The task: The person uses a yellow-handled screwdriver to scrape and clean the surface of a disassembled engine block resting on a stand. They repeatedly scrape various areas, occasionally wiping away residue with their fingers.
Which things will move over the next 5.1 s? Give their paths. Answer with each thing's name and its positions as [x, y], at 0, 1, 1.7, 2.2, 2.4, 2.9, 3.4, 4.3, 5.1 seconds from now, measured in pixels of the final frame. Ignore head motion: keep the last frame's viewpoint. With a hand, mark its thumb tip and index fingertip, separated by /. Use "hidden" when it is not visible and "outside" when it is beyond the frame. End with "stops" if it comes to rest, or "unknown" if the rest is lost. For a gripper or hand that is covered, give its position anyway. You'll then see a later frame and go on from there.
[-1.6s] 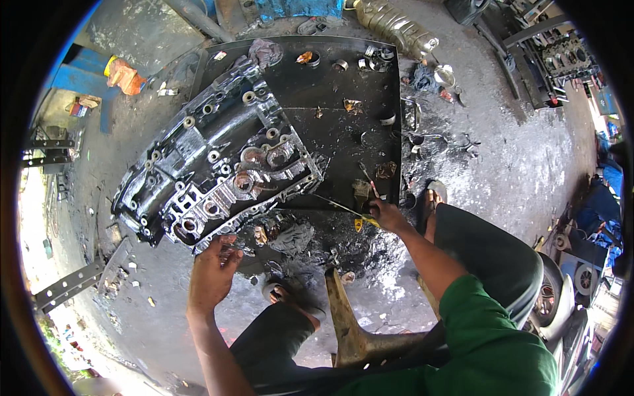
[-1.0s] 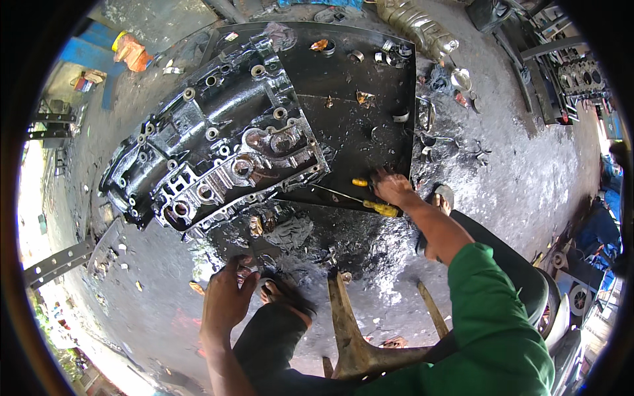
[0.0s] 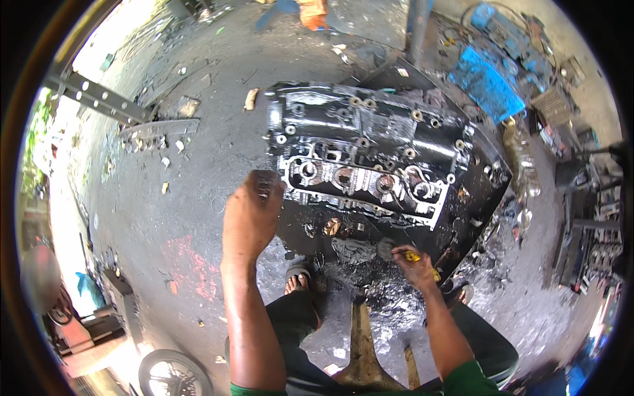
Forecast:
yellow-handled brush: [400, 253] [325, 161] [340, 157] [310, 154] [298, 144] [287, 139] [301, 124] [326, 121] [340, 107]
cigarette: hidden [171, 206] [175, 192] [175, 190] [172, 194] [171, 194] [170, 197] [172, 195] [176, 190]
left hand: [281, 185]/[271, 178] [169, 204]/[177, 200] [174, 188]/[183, 188] [173, 186]/[181, 185] [171, 188]/[179, 187] [169, 190]/[177, 189] [167, 192]/[175, 191] [170, 191]/[177, 189] [173, 187]/[180, 185]
right hand: [396, 254]/[395, 251] [319, 150]/[319, 147] [329, 144]/[332, 141] [308, 148]/[312, 146] [289, 138]/[288, 137] [280, 139]/[281, 138] [293, 126]/[296, 123] [323, 127]/[322, 126] [345, 115]/[339, 113]

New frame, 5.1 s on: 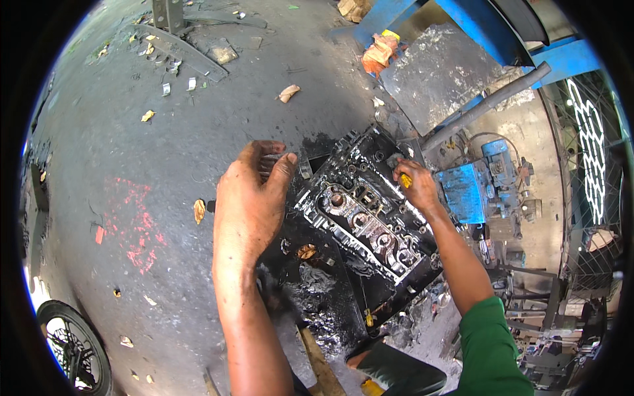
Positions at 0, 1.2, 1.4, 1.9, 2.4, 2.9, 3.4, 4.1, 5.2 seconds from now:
yellow-handled brush: [401, 172] [398, 169] [387, 162] [375, 164] [360, 167] [379, 165] [388, 173] [396, 155] [404, 212]
cigarette: [273, 156] [280, 155] [283, 156] [288, 157] [301, 162] [277, 153] [273, 160] [278, 148] [304, 147]
left hand: [289, 154]/[273, 152] [296, 156]/[283, 152] [297, 158]/[286, 155] [305, 161]/[292, 157] [316, 162]/[302, 155] [293, 155]/[282, 152] [292, 159]/[279, 156] [294, 145]/[281, 145] [319, 147]/[309, 145]
right hand: [398, 179]/[396, 175] [393, 170]/[393, 167] [381, 165]/[381, 163] [375, 164]/[376, 161] [370, 165]/[354, 155] [375, 165]/[374, 159] [393, 181]/[387, 171] [393, 166]/[402, 164] [405, 219]/[404, 210]

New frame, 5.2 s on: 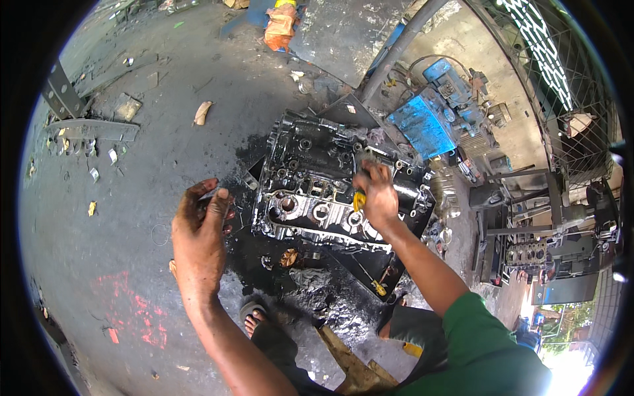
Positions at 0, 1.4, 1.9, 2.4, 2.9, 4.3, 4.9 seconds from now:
yellow-handled brush: [361, 186] [381, 140] [395, 177] [377, 203] [354, 214] [336, 209] [292, 195]
cigarette: [209, 194] [196, 213] [210, 211] [216, 218] [236, 211] [163, 234] [141, 243]
left hand: [221, 190]/[216, 185] [210, 207]/[203, 202] [225, 205]/[216, 198] [235, 212]/[224, 205] [254, 208]/[242, 199] [171, 221]/[176, 214] [142, 228]/[154, 216]
right hand: [365, 192]/[360, 184] [371, 147]/[370, 145] [387, 180]/[388, 177] [382, 206]/[373, 205] [363, 212]/[353, 210] [332, 205]/[327, 201] [282, 192]/[278, 190]

